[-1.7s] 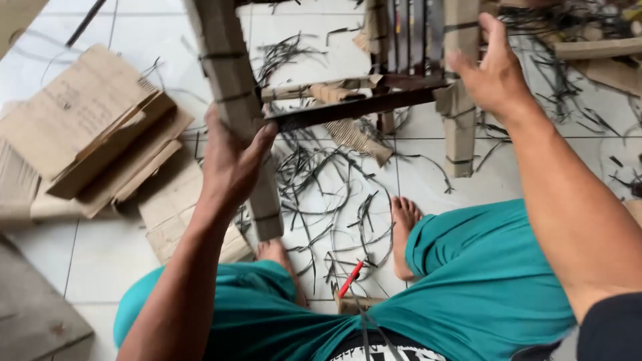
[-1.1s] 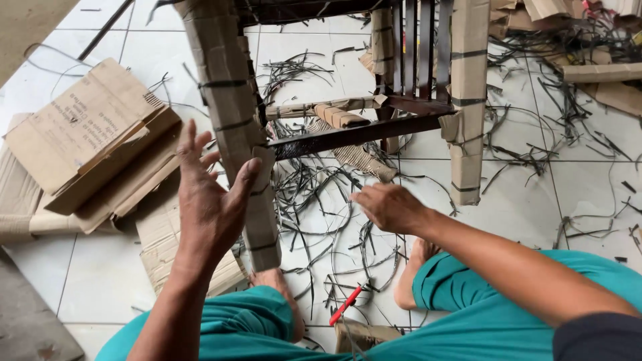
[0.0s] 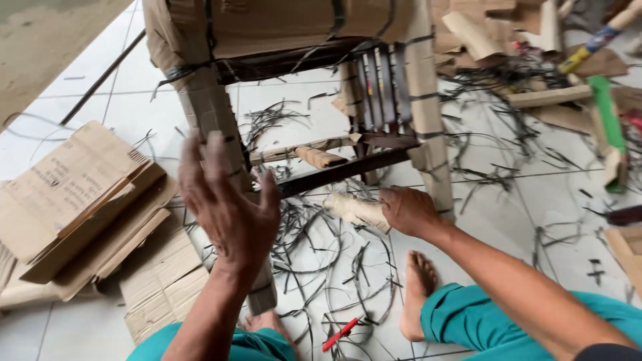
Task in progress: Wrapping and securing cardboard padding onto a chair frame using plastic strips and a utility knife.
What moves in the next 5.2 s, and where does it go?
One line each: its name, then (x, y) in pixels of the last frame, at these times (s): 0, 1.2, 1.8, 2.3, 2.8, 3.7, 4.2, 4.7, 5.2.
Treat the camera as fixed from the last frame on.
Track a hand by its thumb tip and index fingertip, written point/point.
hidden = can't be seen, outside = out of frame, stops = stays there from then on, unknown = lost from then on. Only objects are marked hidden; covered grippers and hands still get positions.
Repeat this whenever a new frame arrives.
curled brown cardboard strip: (359, 211) (333, 204) (278, 189) (352, 184) (330, 181) (340, 179) stops
left hand: (273, 175)/(223, 145) (304, 216)/(293, 208) (213, 200)/(198, 179) (293, 202)/(289, 200) (343, 224)/(333, 214) (332, 198)/(338, 173) (325, 198)/(319, 165) (293, 196)/(294, 197) (313, 220)/(312, 152)
right hand: (386, 206)/(387, 203) (382, 238)/(383, 180) (426, 193)/(425, 196) (429, 157)/(424, 143) (401, 136)/(397, 127) (351, 191)/(360, 167) (381, 156)/(375, 158) (381, 174)/(373, 154) (386, 263)/(388, 256)

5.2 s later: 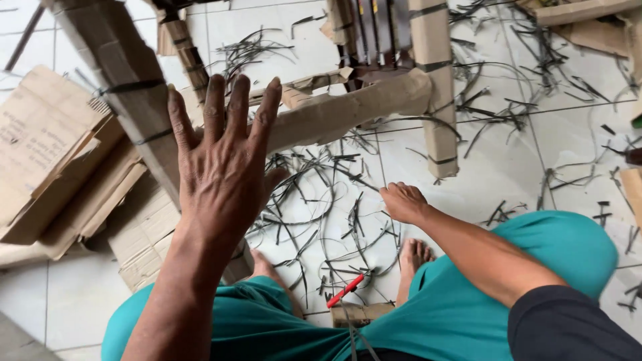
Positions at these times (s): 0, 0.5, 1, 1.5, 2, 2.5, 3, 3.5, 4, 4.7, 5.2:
curled brown cardboard strip: (331, 115) (331, 115) (331, 115) (331, 115) (331, 115) (331, 115) (331, 115) (323, 120) (307, 124) (299, 122) (313, 121)
black plastic tying strip: hidden hidden hidden (360, 185) (334, 193) (333, 167) (349, 157) (392, 114) (396, 98) (395, 88) (418, 54)
left hand: (287, 171)/(275, 82) (265, 153)/(230, 90) (237, 154)/(225, 129) (252, 163)/(241, 142) (329, 217)/(309, 187) (321, 185)/(313, 163) (344, 177)/(345, 159) (416, 75)/(386, 83) (418, 95)/(393, 90) (392, 74)/(385, 74) (431, 57)/(422, 60)
right hand: (382, 207)/(384, 199) (323, 244)/(304, 238) (326, 225)/(318, 237) (366, 187)/(367, 193) (349, 191)/(354, 199) (352, 164)/(342, 172) (352, 161)/(346, 177) (394, 133)/(388, 129) (396, 116)/(382, 129) (400, 112)/(385, 125) (422, 106)/(412, 117)

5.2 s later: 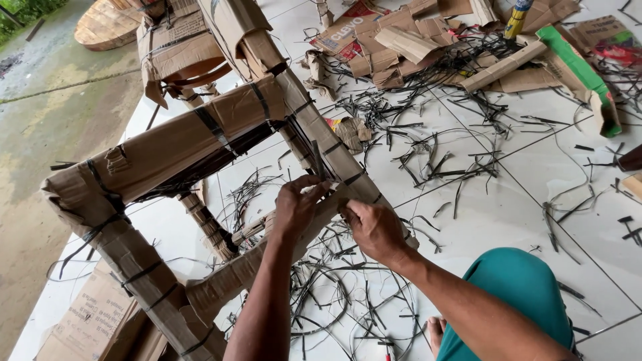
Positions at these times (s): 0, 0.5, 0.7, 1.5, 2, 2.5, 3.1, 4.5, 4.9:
black plastic tying strip: (327, 183) (334, 192) (337, 198) (337, 187) (331, 190) (328, 189) (331, 189) (333, 189) (334, 203)
left hand: (331, 185)/(330, 186) (337, 198)/(339, 194) (336, 203)/(339, 197) (342, 199)/(339, 202) (331, 188)/(334, 191) (322, 184)/(326, 185) (328, 204)/(334, 196) (326, 191)/(325, 193) (318, 188)/(323, 186)
right hand: (347, 213)/(347, 221) (339, 203)/(343, 206) (341, 199)/(343, 204) (335, 187)/(335, 189) (335, 200)/(333, 189) (338, 200)/(332, 198) (335, 196)/(333, 199) (341, 198)/(343, 202) (355, 217)/(354, 221)

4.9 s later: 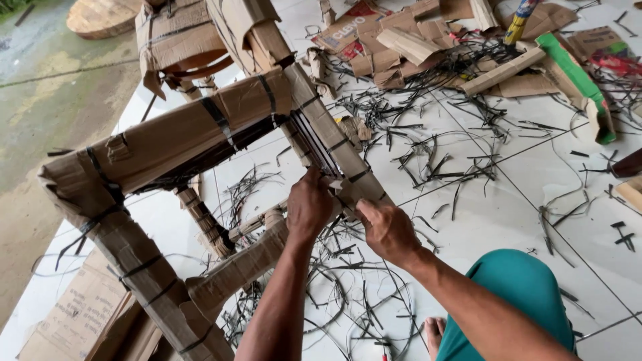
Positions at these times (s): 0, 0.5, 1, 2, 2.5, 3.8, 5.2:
black plastic tying strip: (339, 199) (343, 196) (347, 186) (336, 186) (336, 185) (342, 186) (340, 189)
left hand: (324, 183)/(328, 181) (331, 178)/(336, 181) (343, 190)/(345, 187) (338, 186)/(332, 170) (333, 199)/(326, 168) (337, 192)/(340, 194) (323, 194)/(327, 189)
right hand: (360, 214)/(358, 217) (354, 196)/(356, 213) (352, 187)/(354, 195) (344, 196)/(337, 183) (347, 194)/(342, 192) (343, 183)/(345, 191) (357, 195)/(354, 206)

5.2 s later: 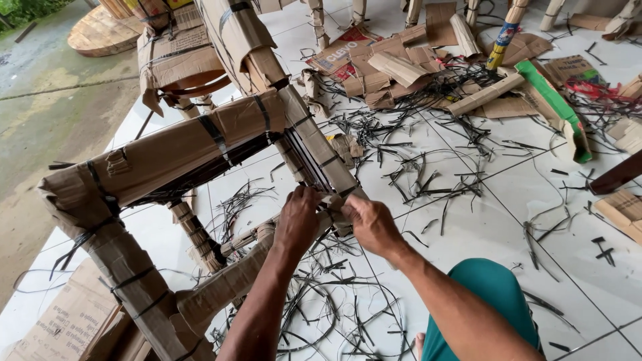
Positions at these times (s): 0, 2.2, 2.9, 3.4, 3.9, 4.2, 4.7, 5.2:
black plastic tying strip: (330, 204) (329, 212) (326, 211) (318, 209) (319, 208) (307, 201) (332, 236) (330, 244)
red utility knife: hidden hidden (376, 286) (357, 250) (344, 236) (384, 221) (383, 315) (386, 264)
left hand: (314, 208)/(318, 203) (331, 206)/(332, 207) (320, 201)/(314, 211) (315, 200)/(311, 210) (316, 203)/(313, 209) (298, 191)/(299, 201) (332, 255)/(301, 249) (328, 255)/(336, 258)

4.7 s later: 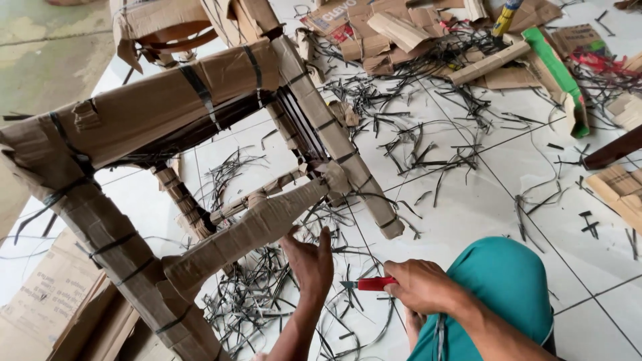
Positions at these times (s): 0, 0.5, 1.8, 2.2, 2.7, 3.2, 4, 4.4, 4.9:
black plastic tying strip: (326, 206) (323, 213) (343, 207) (335, 256) (306, 269) (331, 244) (305, 200) (302, 194) (298, 189)
red utility knife: (375, 284) (382, 234) (369, 292) (354, 329) (368, 339) stops
left hand: (326, 224)/(292, 218) (321, 224)/(329, 228) (346, 211)/(355, 216) (320, 271)/(333, 253) (298, 269)/(304, 257) (305, 219)/(293, 186) (292, 201)/(288, 179) (299, 183)/(296, 178) (287, 178)/(291, 180)
right hand: (387, 285)/(395, 282) (389, 253)/(385, 248) (385, 298)/(386, 295) (371, 319)/(366, 321) (320, 294)/(325, 294) (340, 246)/(327, 251) (307, 210)/(298, 211) (306, 209)/(303, 207) (317, 206)/(306, 209)

